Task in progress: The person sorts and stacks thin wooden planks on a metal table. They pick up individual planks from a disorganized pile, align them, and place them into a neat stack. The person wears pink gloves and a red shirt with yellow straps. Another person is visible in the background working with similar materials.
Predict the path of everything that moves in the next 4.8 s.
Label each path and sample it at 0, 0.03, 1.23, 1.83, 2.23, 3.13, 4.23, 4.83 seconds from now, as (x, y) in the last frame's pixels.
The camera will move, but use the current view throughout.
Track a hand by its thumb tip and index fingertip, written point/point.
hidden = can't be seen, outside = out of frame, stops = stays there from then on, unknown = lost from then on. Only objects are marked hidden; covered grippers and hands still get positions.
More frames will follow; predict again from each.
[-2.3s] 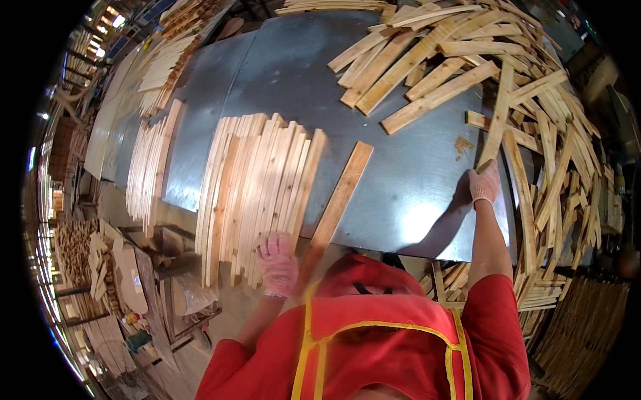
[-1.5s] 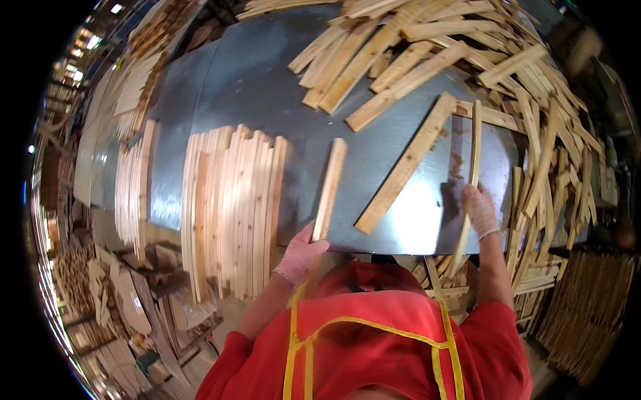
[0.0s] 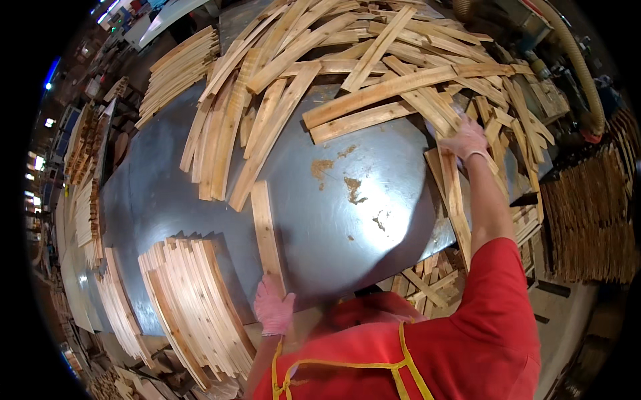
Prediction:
light wooden plank: (266, 238) (265, 239) (242, 302) (242, 302) (242, 302) hidden hidden hidden
pair of pale wooden planks: (426, 98) (425, 99) (338, 240) (314, 248) (291, 253) (234, 287) hidden hidden
tan wooden plank: hidden hidden (311, 185) (337, 238) (304, 247) (241, 284) hidden hidden
knotty wooden plank: hidden hidden hidden hidden hidden hidden (297, 240) (251, 274)
pale wooden plank: hidden hidden hidden hidden hidden hidden (357, 241) (258, 271)
left hand: (292, 296)/(262, 276) (292, 296)/(262, 276) (323, 306)/(300, 281) (312, 318)/(288, 297) (309, 314)/(288, 297) (269, 328)/(244, 314) (311, 321)/(315, 302) (286, 333)/(258, 318)
right hand: (443, 144)/(461, 121) (450, 145)/(470, 121) (341, 245)/(346, 211) (351, 276)/(352, 248) (317, 315)/(312, 290) (318, 176)/(326, 164) (351, 260)/(352, 229) (281, 273)/(270, 254)

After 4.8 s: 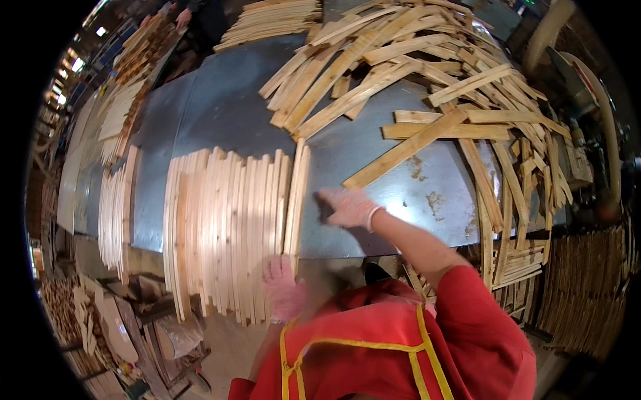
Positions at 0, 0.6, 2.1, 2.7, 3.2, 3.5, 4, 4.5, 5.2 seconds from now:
yellow-brown rough plank: (406, 150) (376, 186) (357, 201) (319, 190) (236, 236) (229, 235) stops
tan wooden plank: hidden hidden (477, 172) (366, 204) (331, 224) (309, 218) hidden hidden hidden
brown wooden plank: hidden hidden hidden (424, 138) (424, 138) (424, 138) (396, 182) (409, 182) (311, 222)
yellowish wooden plank: hidden hidden hidden hidden hidden (464, 110) (464, 110) (452, 97) (322, 245)
left hand: (303, 282)/(282, 256) (348, 252)/(335, 227) (321, 260)/(310, 236) (329, 265)/(312, 241) (273, 274)/(253, 259) (322, 283)/(305, 259) (362, 256)/(350, 227) (368, 249)/(362, 222) (336, 293)/(319, 272)
right hand: (328, 218)/(323, 198) (448, 141)/(444, 123) (462, 167)/(477, 153) (322, 234)/(328, 210) (329, 220)/(339, 193) (354, 181)/(350, 160) (400, 159)/(386, 138) (444, 132)/(452, 110) (319, 244)/(326, 226)

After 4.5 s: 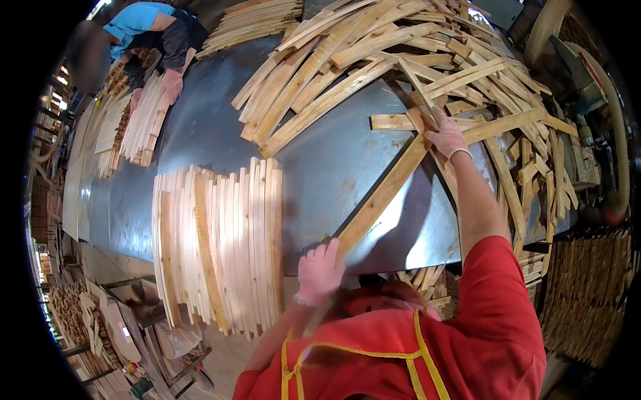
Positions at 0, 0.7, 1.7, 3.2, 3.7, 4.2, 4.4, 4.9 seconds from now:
brown wooden plank: (381, 197) (273, 246) hidden hidden hidden hidden hidden hidden
yellowish wooden plank: (423, 98) (246, 294) hidden hidden hidden hidden hidden hidden
reddish wooden plank: (441, 165) (441, 165) (329, 212) (287, 240) hidden hidden hidden hidden
light wooden plank: (501, 125) (501, 125) (383, 147) (296, 240) hidden hidden hidden hidden
yellowish wooden plank: hidden hidden (417, 112) (324, 215) (305, 224) (300, 238) hidden hidden
tan wooden plank: hidden hidden hidden (386, 165) (313, 225) (306, 240) (306, 240) hidden
brown rough plank: hidden hidden hidden (466, 171) (466, 171) (410, 205) (299, 293) (244, 273)
left hand: (341, 266)/(333, 239) (307, 311)/(290, 290) (337, 255)/(330, 238) (333, 268)/(330, 260) (328, 277)/(309, 258) (321, 307)/(308, 285) (311, 307)/(301, 283) (279, 274)/(256, 261)
right hand: (427, 134)/(436, 107) (289, 263)/(298, 243) (372, 160)/(385, 144) (395, 186)/(404, 162) (335, 260)/(334, 243) (417, 269)/(425, 242) (374, 289)/(357, 283) (294, 166)/(297, 136)

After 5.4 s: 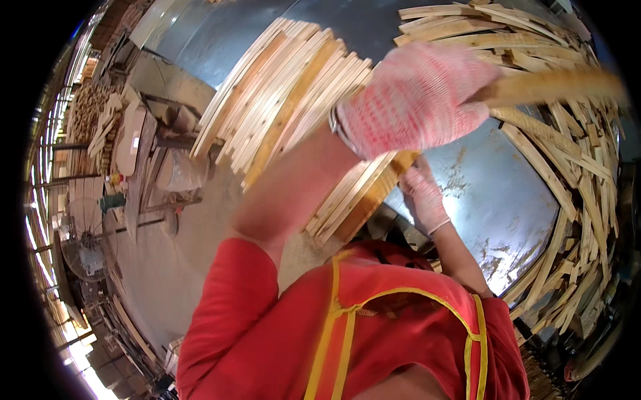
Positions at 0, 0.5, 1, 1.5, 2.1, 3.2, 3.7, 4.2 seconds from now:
orange-faced wooden plank: hidden (329, 143) (341, 136) (278, 96) (230, 68) (198, 69) stops
pale wooden plank: hidden hidden hidden hidden hidden (360, 95) (306, 89) (290, 96)
yellow-brown wooden plank: hidden hidden hidden hidden hidden (402, 122) (409, 105) (297, 96)
left hand: (471, 113)/(478, 91) (327, 167)/(333, 153) (325, 168)/(312, 151) (268, 125)/(256, 111) (218, 89)/(205, 79) (327, 129)/(329, 94) (278, 127)/(277, 116) (224, 138)/(230, 142)
right hand: (415, 167)/(411, 159) (394, 161)/(397, 159) (381, 174)/(399, 163) (384, 173)/(395, 172) (303, 116)/(315, 126) (428, 136)/(430, 111) (401, 141)/(403, 147) (293, 102)/(300, 103)

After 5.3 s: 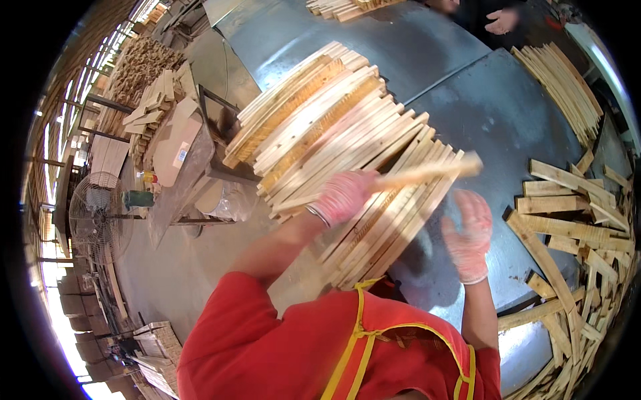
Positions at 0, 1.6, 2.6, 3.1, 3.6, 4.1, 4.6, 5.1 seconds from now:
tan wooden plank: (546, 262) (546, 262) (415, 225) (395, 226) (392, 222) hidden hidden hidden
orange-brown wooden plank: hidden hidden (363, 190) (363, 190) (357, 184) (374, 154) (329, 142) (329, 142)
left hand: (370, 192)/(369, 177) (343, 192)/(354, 179) (324, 275)/(332, 261) (319, 248)/(327, 249) (298, 227)/(304, 233) (327, 209)/(336, 194) (360, 237)/(366, 211) (341, 134)/(332, 110)
right hand: (447, 222)/(454, 196) (401, 240)/(412, 221) (424, 207)/(443, 204) (416, 218)/(431, 208) (405, 221)/(419, 210) (422, 216)/(442, 209) (464, 164)/(482, 155) (365, 223)/(399, 213)

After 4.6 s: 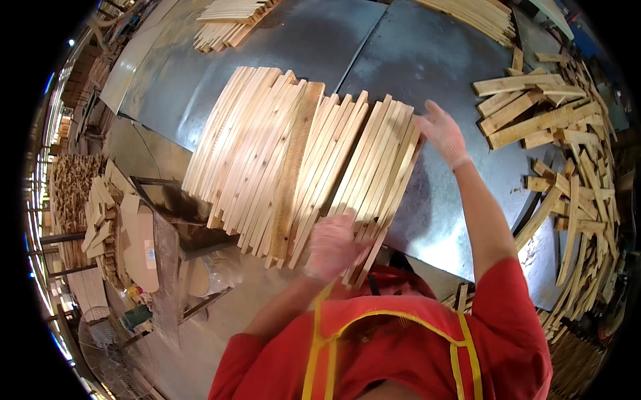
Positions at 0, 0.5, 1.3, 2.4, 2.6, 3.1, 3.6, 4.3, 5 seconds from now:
tan wooden plank: hidden hidden (544, 211) (436, 205) (434, 201) hidden hidden hidden hidden
yellowish rough plank: hidden hidden (570, 238) (570, 238) (570, 238) (554, 214) (520, 197) (391, 183) (381, 199)
golden wooden plank: hidden hidden (596, 259) (596, 259) (596, 259) (596, 259) (595, 254) (529, 255) (464, 177)
long yellow-brown plank: hidden hidden hidden hidden hidden (557, 178) (557, 178) (557, 178) (544, 183)
left hand: (361, 238)/(353, 212) (291, 153)/(270, 133) (305, 211)/(287, 184) (351, 227)/(352, 202) (357, 225)/(354, 197) (483, 264)/(492, 233) (488, 232)/(497, 209) (368, 235)/(366, 206) (419, 229)/(402, 203)
right hand: (419, 119)/(429, 102) (357, 223)/(382, 196) (493, 212)/(504, 205) (487, 249)/(484, 240) (503, 249)/(502, 241) (537, 246)/(545, 232) (567, 251)/(569, 247) (461, 272)/(456, 260) (550, 196)/(560, 184)

